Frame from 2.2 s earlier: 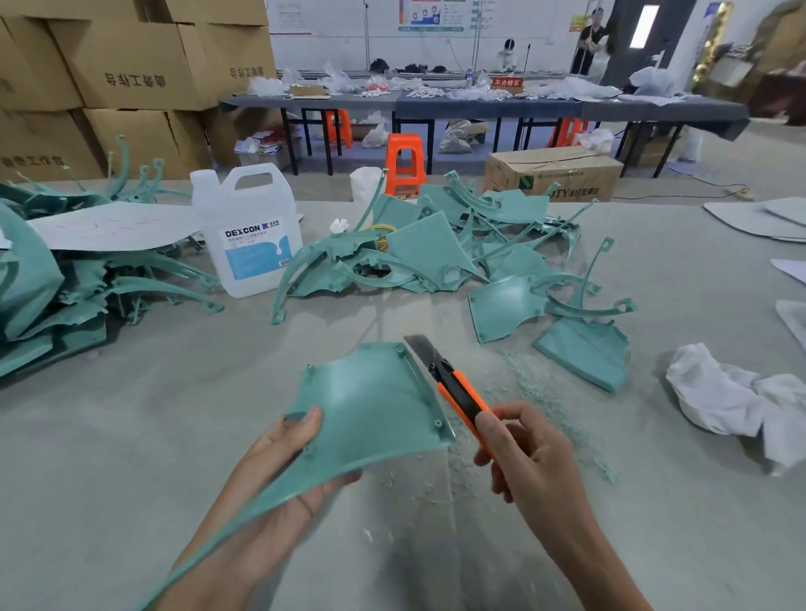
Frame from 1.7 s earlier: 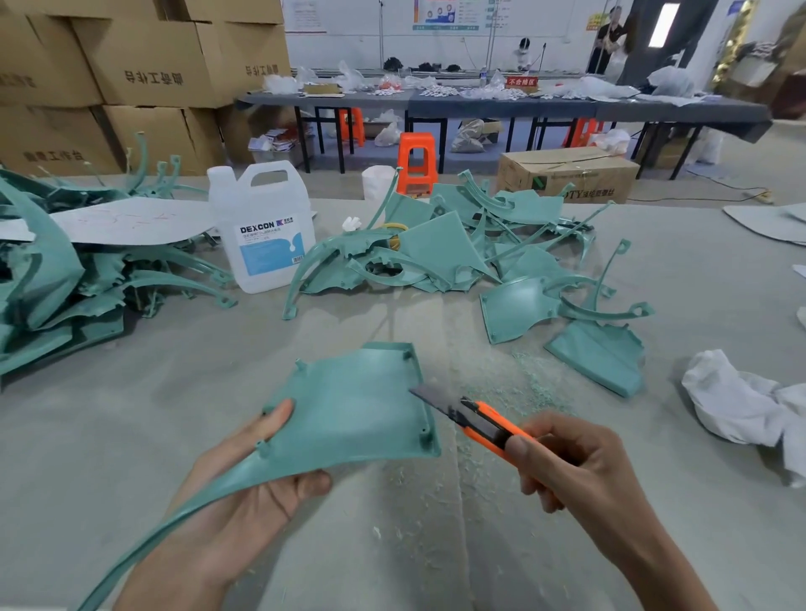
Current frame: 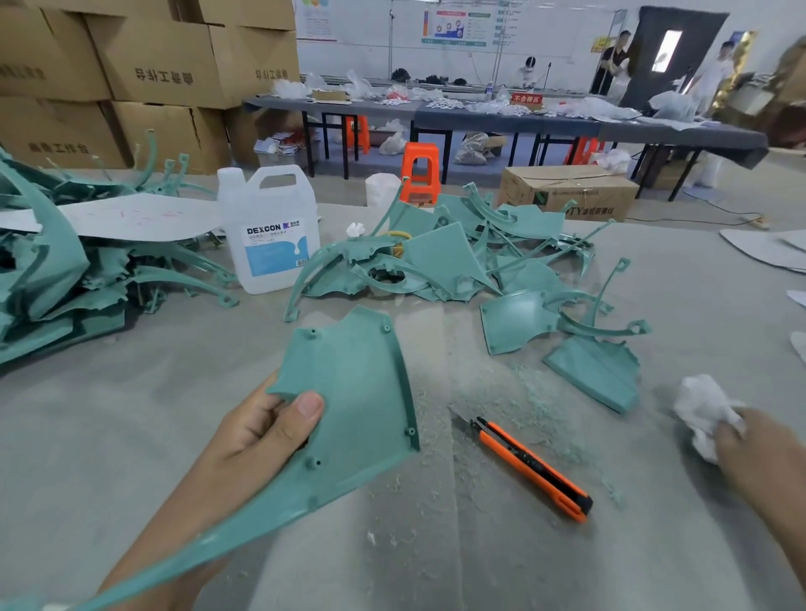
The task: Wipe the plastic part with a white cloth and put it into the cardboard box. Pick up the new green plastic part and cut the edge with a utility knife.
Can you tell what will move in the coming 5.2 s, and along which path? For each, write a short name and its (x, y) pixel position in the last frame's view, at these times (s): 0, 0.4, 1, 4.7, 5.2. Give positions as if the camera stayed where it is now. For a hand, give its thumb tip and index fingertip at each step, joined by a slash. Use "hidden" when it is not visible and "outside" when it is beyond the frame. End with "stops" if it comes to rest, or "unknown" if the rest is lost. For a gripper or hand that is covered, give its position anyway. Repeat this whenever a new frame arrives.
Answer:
green plastic part with long arm: (346, 403) (366, 493) (325, 424) hidden hidden
orange utility knife: (529, 466) (529, 466) (529, 466) hidden (597, 443)
white cloth: (708, 411) (400, 381) (398, 393) (688, 439) (688, 439)
left hand: (310, 418)/(336, 390) (411, 401)/(430, 416) (370, 398)/(397, 388) unknown
right hand: (719, 428)/(725, 433) (401, 453)/(396, 437) (394, 446)/(403, 388) unknown

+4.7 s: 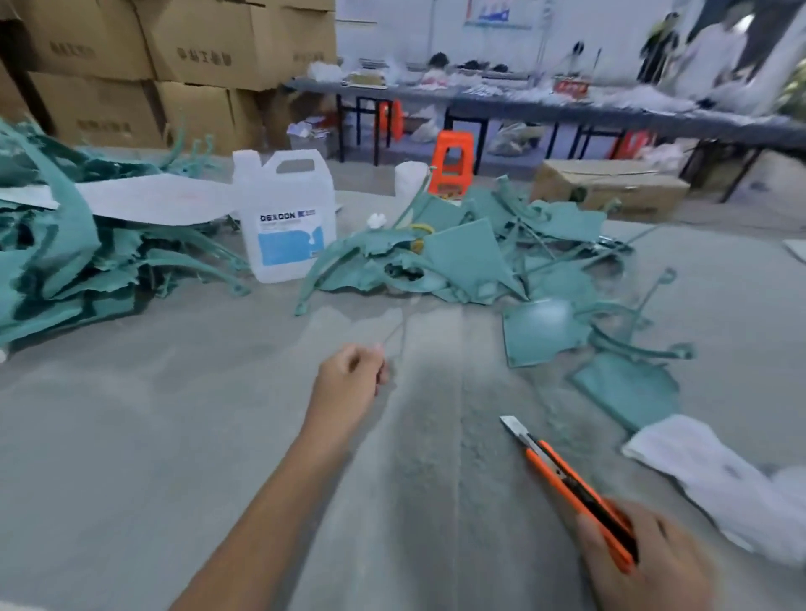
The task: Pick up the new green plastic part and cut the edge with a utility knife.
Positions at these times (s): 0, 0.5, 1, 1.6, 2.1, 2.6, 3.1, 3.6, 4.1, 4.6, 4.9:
orange utility knife: hidden (623, 487) (612, 489) (589, 486) (446, 507) (461, 429) (443, 447) (437, 447) (478, 435) (472, 486) (419, 495)
green plastic part with long arm: (544, 331) (551, 321) (453, 283) (340, 457) (343, 457) (344, 455) (340, 458) (345, 464) (325, 460) (370, 482) (390, 462)

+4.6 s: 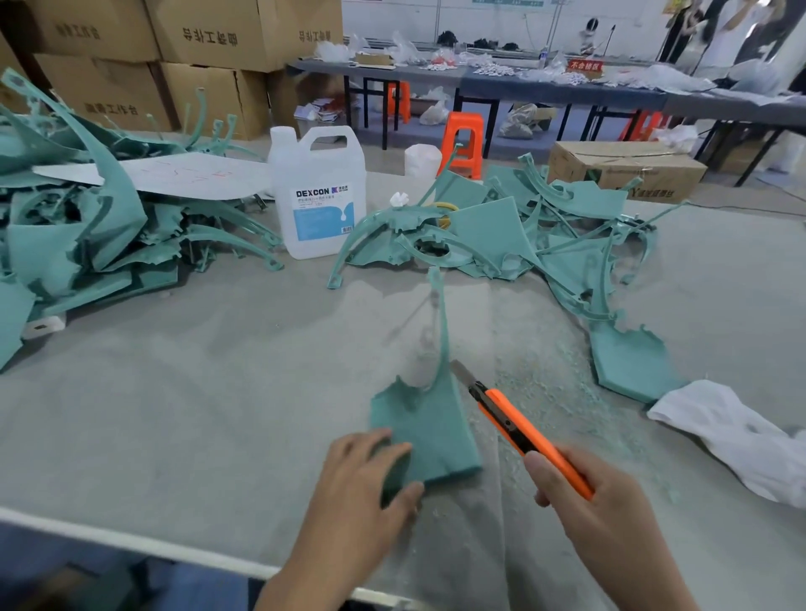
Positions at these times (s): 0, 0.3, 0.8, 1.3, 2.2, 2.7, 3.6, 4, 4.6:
orange utility knife: (523, 432) (470, 442) (473, 420) (489, 408) (506, 434) (518, 433) (498, 442) (515, 430) (520, 434)
green plastic part with long arm: (428, 428) (445, 412) (439, 424) (443, 425) (465, 446) (466, 450) (444, 452) (448, 448) (432, 432)
left hand: (421, 480)/(411, 438) (441, 494)/(437, 458) (441, 492)/(437, 457) (451, 504)/(442, 470) (482, 526)/(477, 502) (480, 518)/(451, 501) (462, 526)/(451, 494) (450, 521)/(447, 486) (465, 457)/(392, 373)
right hand: (528, 462)/(523, 463) (474, 469)/(472, 461) (480, 437)/(483, 436) (490, 434)/(493, 425) (505, 456)/(512, 465) (524, 458)/(526, 453) (512, 462)/(510, 453) (525, 457)/(523, 441) (520, 463)/(521, 456)

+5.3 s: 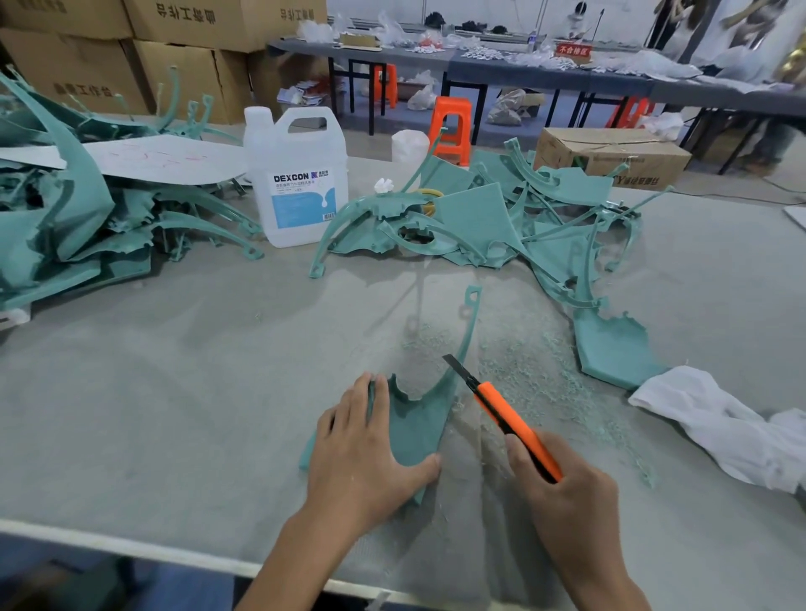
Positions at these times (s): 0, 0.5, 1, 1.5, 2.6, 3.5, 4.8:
orange utility knife: (506, 420) (597, 325) (514, 364) (577, 369) (501, 410) (504, 400) (550, 390)
green plastic part with long arm: (413, 428) (412, 431) (412, 433) (339, 424) (287, 338) (269, 359) (339, 351)
left hand: (437, 452)/(376, 365) (427, 461)/(378, 367) (426, 461)/(377, 367) (353, 446)/(339, 366) (399, 378)/(411, 374) (405, 388)/(415, 380) (322, 386)/(323, 346)
right hand: (506, 450)/(512, 448) (603, 340)/(620, 355) (521, 374)/(542, 384) (581, 391)/(578, 397) (508, 427)/(511, 401) (511, 415)/(502, 400) (559, 410)/(556, 396)

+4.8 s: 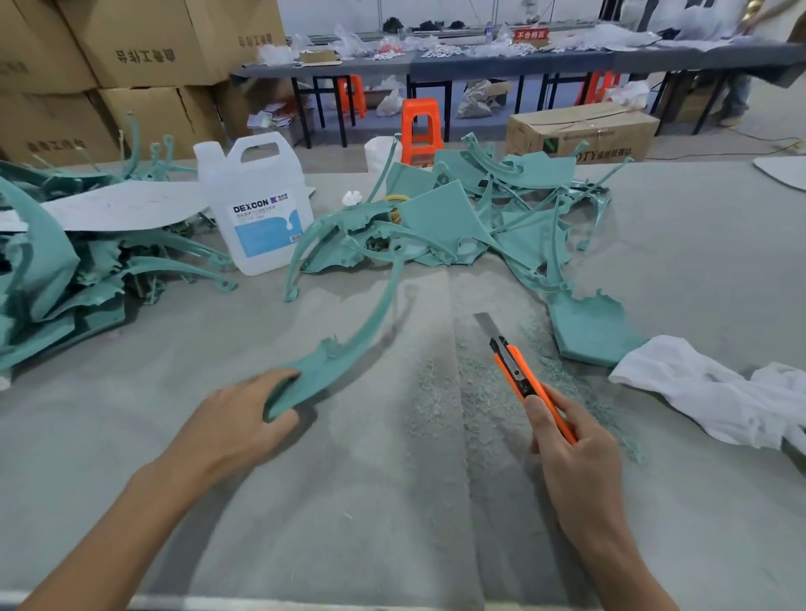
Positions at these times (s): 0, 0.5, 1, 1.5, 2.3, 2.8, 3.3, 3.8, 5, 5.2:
orange utility knife: (524, 380) (501, 391) (386, 450) (473, 331) (416, 374) (495, 324) (350, 371) (442, 257) (467, 383) (428, 424)
green plastic part with long arm: (315, 373) (363, 390) (347, 393) (341, 421) (337, 404) (247, 387) (321, 405) (344, 423) (359, 366) (372, 390)
left hand: (301, 410)/(299, 370) (361, 415)/(361, 402) (348, 406)/(340, 435) (335, 452)/(354, 438) (343, 424)/(360, 409) (233, 420)/(237, 357) (325, 420)/(336, 408) (336, 443)/(354, 400) (357, 364)/(347, 379) (365, 393)/(351, 405)
right hand: (535, 400)/(531, 386) (516, 417)/(515, 410) (438, 473)/(420, 449) (500, 341)/(496, 352) (449, 412)/(432, 392) (521, 331)/(514, 349) (428, 393)/(410, 372) (478, 291)/(472, 299) (462, 396)/(451, 404) (432, 440)/(416, 427)

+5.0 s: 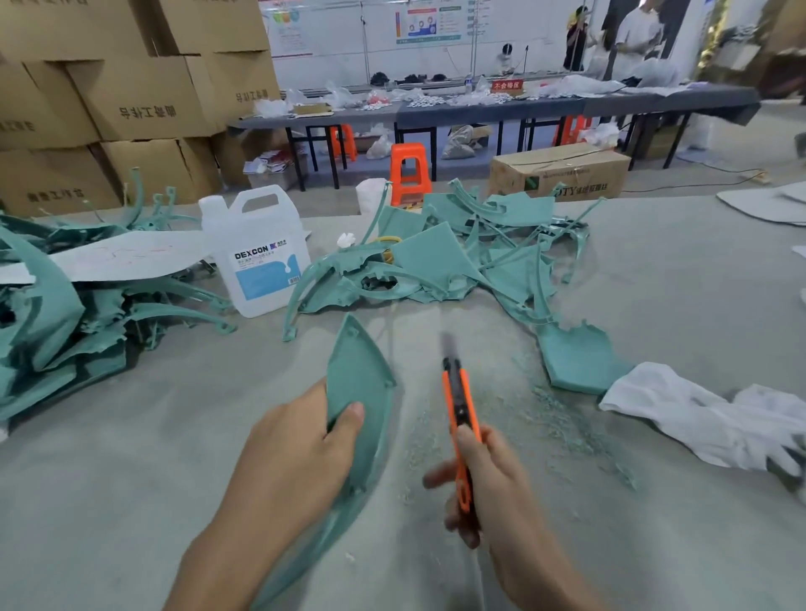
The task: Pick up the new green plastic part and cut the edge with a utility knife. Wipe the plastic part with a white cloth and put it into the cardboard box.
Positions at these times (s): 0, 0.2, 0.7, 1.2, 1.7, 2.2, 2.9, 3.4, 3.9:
orange utility knife: (460, 416) (426, 457) (426, 432) (436, 437) (464, 428) (534, 429) (564, 475) stops
white cloth: (705, 416) (705, 416) (705, 416) (705, 416) (705, 416) (705, 416) (725, 416) (572, 300) (349, 440)
green plastic part with long arm: (359, 403) (372, 426) (372, 425) (374, 427) (370, 425) (370, 385) (361, 444) (373, 439) (399, 507)
left hand: (357, 401)/(348, 416) (365, 429)/(351, 442) (368, 432)/(350, 452) (370, 431)/(353, 450) (369, 428)/(352, 431) (337, 396)/(348, 386) (310, 455)/(344, 441) (362, 460)/(358, 424) (424, 462)/(430, 403)
right hand: (458, 429)/(448, 437) (431, 475)/(415, 462) (429, 450)/(409, 443) (443, 453)/(425, 447) (482, 445)/(480, 448) (545, 443)/(550, 454) (688, 432)/(694, 399) (604, 309)/(621, 268) (397, 431)/(409, 392)

